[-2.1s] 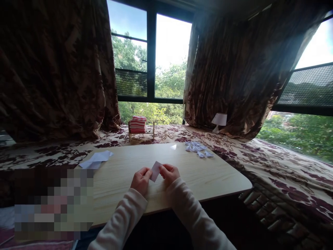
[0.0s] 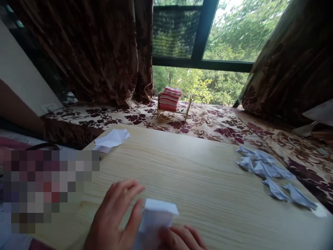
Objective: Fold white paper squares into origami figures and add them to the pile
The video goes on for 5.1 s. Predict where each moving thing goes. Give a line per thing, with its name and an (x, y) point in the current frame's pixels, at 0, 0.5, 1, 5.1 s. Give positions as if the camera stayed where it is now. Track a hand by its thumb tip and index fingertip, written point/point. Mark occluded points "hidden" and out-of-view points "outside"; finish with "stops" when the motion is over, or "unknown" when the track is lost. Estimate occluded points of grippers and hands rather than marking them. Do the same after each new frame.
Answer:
white origami paper: (155, 222) (158, 215) (161, 209) (158, 217)

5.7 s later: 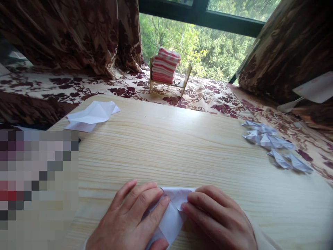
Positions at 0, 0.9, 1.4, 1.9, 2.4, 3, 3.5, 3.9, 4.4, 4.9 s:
white origami paper: (171, 214) (172, 225) outside outside outside outside outside outside outside outside
left hand: (161, 232)/(171, 204) outside/(170, 216) outside outside outside outside outside outside/(180, 249) outside/(180, 246) outside
right hand: (191, 214)/(183, 213) (197, 228)/(184, 221) outside/(188, 247) outside outside outside outside outside (186, 246)/(175, 217) (192, 234)/(184, 208)

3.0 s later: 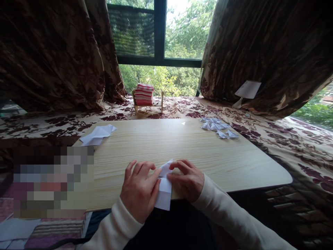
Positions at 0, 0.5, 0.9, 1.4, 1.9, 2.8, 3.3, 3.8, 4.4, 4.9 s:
white origami paper: (164, 186) (160, 188) (162, 187) (163, 188) (162, 189) (163, 197) (163, 202) (164, 183) (162, 188) (158, 188)
left hand: (158, 180)/(164, 171) (152, 182)/(157, 175) (159, 183)/(161, 173) (157, 184)/(161, 173) (157, 185)/(160, 174) (156, 183)/(156, 191) (159, 180)/(157, 183) (160, 169)/(158, 171) (157, 166)/(159, 176) (156, 165)/(156, 172)
right hand: (175, 182)/(166, 179) (175, 184)/(167, 180) (176, 183)/(165, 178) (167, 179)/(160, 170) (168, 172)/(165, 166) (178, 193)/(167, 185) (180, 194)/(167, 187) (165, 169)/(163, 170) (162, 169)/(160, 167) (163, 170)/(152, 167)

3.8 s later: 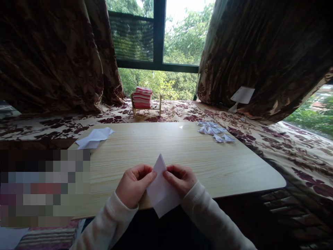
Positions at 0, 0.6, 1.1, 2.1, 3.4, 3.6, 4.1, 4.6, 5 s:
white origami paper: (162, 187) (160, 193) (156, 193) (153, 192) (159, 188) (159, 188) (159, 189) (160, 194) (161, 197)
left hand: (158, 173)/(156, 175) (155, 170)/(156, 180) (153, 169)/(154, 176) (148, 174)/(156, 168) (152, 178)/(151, 179) (150, 178)/(150, 181) (150, 177)/(149, 180) (155, 178)/(154, 176) (156, 180)/(157, 187)
right hand: (163, 173)/(161, 174) (160, 173)/(158, 171) (161, 174)/(149, 171) (157, 177)/(144, 173) (162, 168)/(162, 174) (162, 168)/(162, 173) (162, 169)/(161, 175) (161, 172)/(159, 175) (160, 172)/(158, 179)

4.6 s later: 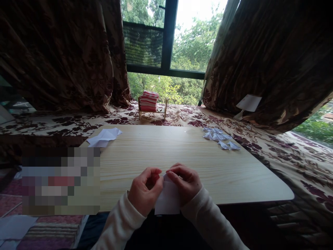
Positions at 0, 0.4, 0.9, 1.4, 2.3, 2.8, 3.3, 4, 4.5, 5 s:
white origami paper: (168, 194) (169, 197) (166, 192) (167, 192) (170, 185) (174, 193) (176, 193) (170, 189) (172, 188) (170, 192)
left hand: (163, 178)/(162, 177) (164, 181)/(165, 188) (163, 172)/(163, 176) (163, 168)/(163, 172) (167, 170)/(166, 173) (171, 175)/(171, 182) (170, 173)/(168, 175) (159, 188)/(162, 182) (164, 210)/(166, 188) (165, 211)/(169, 190)
right hand: (169, 173)/(166, 176) (168, 173)/(166, 180) (167, 174)/(168, 180) (168, 172)/(168, 180) (175, 168)/(175, 173) (174, 170)/(173, 173) (175, 170)/(174, 174) (174, 181)/(173, 173) (175, 179)/(176, 173) (175, 182)/(168, 180)

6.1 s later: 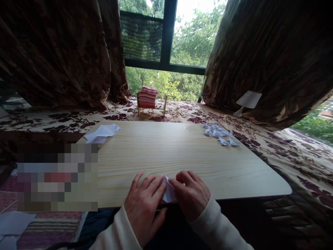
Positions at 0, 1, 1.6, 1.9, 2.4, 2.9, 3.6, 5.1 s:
left hand: (164, 205)/(171, 184) (162, 203)/(169, 188) (162, 202)/(169, 187) (161, 203)/(169, 188) (161, 202)/(169, 188) (165, 203)/(171, 188) (164, 203)/(171, 188) (167, 194)/(171, 183)
right hand: (174, 185)/(169, 182) (173, 188)/(169, 188) (171, 188)/(169, 191) (170, 190)/(170, 194) (170, 193)/(170, 195) (172, 198)/(169, 193) (177, 202)/(168, 192) (180, 194)/(174, 186)

